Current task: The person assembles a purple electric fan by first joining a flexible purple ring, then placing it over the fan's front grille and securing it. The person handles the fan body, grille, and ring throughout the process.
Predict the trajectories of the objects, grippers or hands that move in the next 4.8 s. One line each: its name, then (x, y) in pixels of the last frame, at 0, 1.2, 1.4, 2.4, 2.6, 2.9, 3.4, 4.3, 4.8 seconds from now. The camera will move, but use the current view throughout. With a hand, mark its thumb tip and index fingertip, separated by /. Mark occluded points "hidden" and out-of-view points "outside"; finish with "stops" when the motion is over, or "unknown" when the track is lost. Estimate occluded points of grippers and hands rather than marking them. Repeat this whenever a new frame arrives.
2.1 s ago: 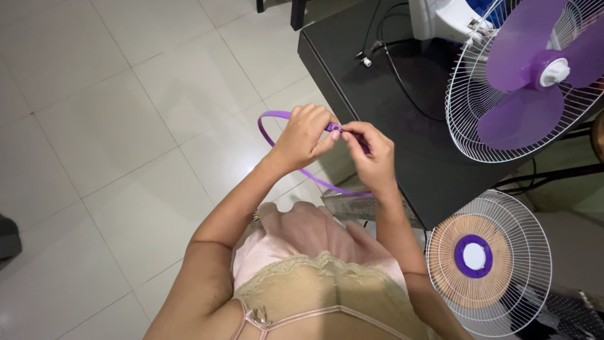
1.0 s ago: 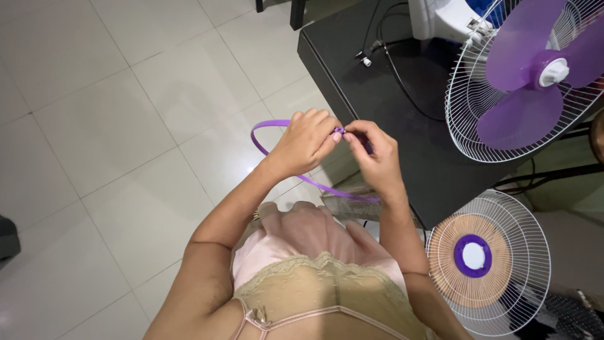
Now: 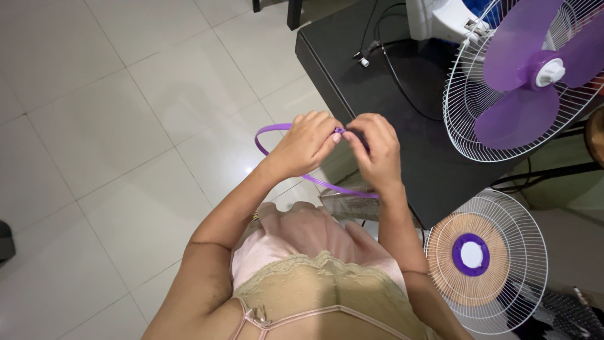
flexible purple plastic ring: (322, 161) (319, 159) (318, 163) (316, 154) (320, 161) (318, 160) (308, 156) (310, 164) (308, 164)
left hand: (338, 138)/(338, 133) (338, 140)/(339, 134) (338, 139)/(339, 132) (340, 132)/(335, 129) (338, 136)/(338, 132) (336, 138)/(338, 129) (330, 132)/(325, 133) stops

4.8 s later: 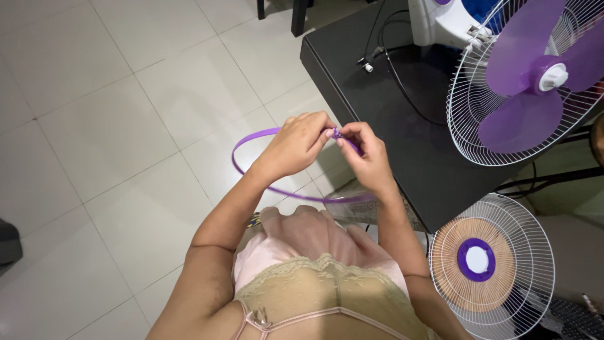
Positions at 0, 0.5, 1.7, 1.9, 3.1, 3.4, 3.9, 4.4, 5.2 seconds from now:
flexible purple plastic ring: (308, 165) (302, 168) (304, 160) (296, 178) (299, 165) (297, 169) (296, 162) (290, 157) (281, 158)
left hand: (332, 132)/(327, 131) (340, 155)/(330, 134) (332, 149)/(330, 139) (332, 147)/(332, 139) (325, 142)/(318, 139) (324, 143)/(317, 139) (326, 142)/(319, 137) (326, 137)/(318, 132) (322, 141)/(314, 135)
right hand: (339, 142)/(343, 133) (343, 134)/(344, 131) (339, 139)/(344, 130) (342, 137)/(345, 128) (332, 146)/(335, 139) (331, 145)/(333, 141) (332, 142)/(333, 140) (333, 137)/(335, 134) (331, 140)/(331, 138)

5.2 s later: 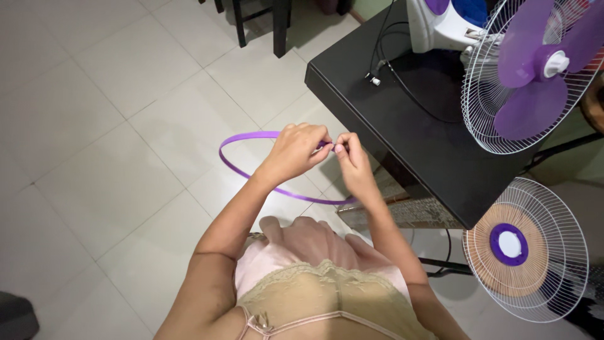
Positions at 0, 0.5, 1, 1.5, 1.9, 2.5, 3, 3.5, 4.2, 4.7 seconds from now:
flexible purple plastic ring: (293, 167) (291, 162) (289, 166) (296, 165) (296, 164) (306, 165) (302, 164) (306, 161) stops

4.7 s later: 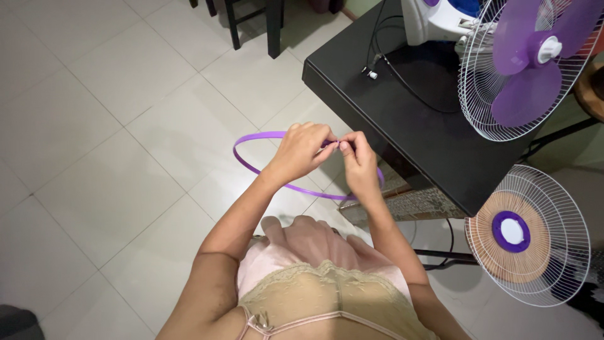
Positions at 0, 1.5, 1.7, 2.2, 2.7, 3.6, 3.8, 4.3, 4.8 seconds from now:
flexible purple plastic ring: (309, 165) (313, 155) (306, 157) (300, 164) (305, 164) (305, 170) (301, 178) (310, 167) (307, 170)
right hand: (342, 141)/(343, 140) (341, 150)/(345, 138) (342, 148)/(344, 140) (340, 148)/(341, 144) (345, 144)/(346, 141) (341, 150)/(345, 140) stops

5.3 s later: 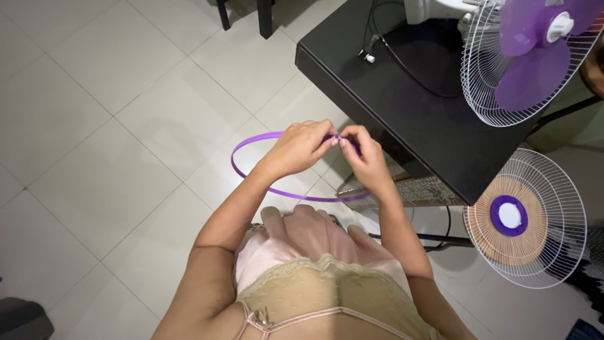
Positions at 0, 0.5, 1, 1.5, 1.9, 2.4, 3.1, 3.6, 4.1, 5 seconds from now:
flexible purple plastic ring: (306, 166) (306, 169) (306, 162) (311, 165) (311, 162) (311, 160) (311, 160) (317, 170) (443, 157) (589, 203)
left hand: (336, 142)/(330, 136) (337, 142)/(331, 136) (336, 142)/(332, 136) (335, 144)/(332, 134) (337, 145)/(332, 136) (337, 144)/(334, 135) (340, 146)/(334, 137) (347, 146)/(345, 137) (409, 65)/(410, 64) (503, 108)/(502, 106)
right hand: (343, 142)/(345, 135) (343, 140)/(343, 137) (346, 138)/(346, 133) (343, 144)/(346, 137) (345, 141)/(347, 137) (344, 144)/(346, 136) (346, 144)/(349, 140) (349, 154)/(359, 138) (543, 209)/(550, 198) (507, 274)/(500, 273)

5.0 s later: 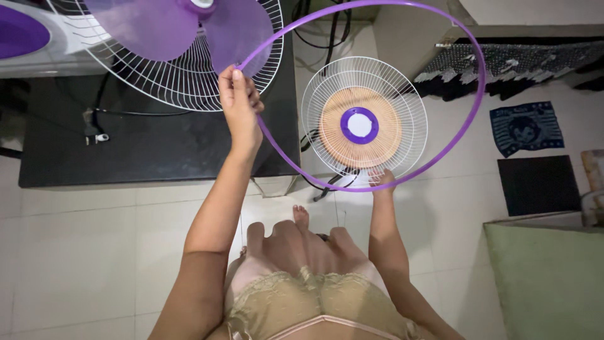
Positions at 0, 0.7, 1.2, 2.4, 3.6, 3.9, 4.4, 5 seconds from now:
flexible purple plastic ring: (361, 95) (354, 78) (374, 50) (343, 44) (355, 85) (331, 78) (295, 114) (253, 77)
white wire front fan grille: (364, 121) (374, 113) (374, 113) (374, 113) (374, 66) (323, 49) outside outside
round purple and white center cap: (359, 125) (363, 124) (340, 71) (111, 104) stops
left hand: (236, 72)/(239, 67) (224, 72)/(229, 68) (170, 68)/(184, 68) (133, 89)/(150, 90) (177, 87)/(186, 86) (142, 81)/(155, 88) (60, 63)/(79, 62) outside/(22, 90)
right hand: (391, 162)/(390, 162) (351, 141)/(354, 129) (364, 83)/(366, 75) (320, 105)/(321, 96) (422, 132)/(436, 120) (392, 120)/(420, 103) (255, 94)/(292, 57) (169, 86)/(166, 56)

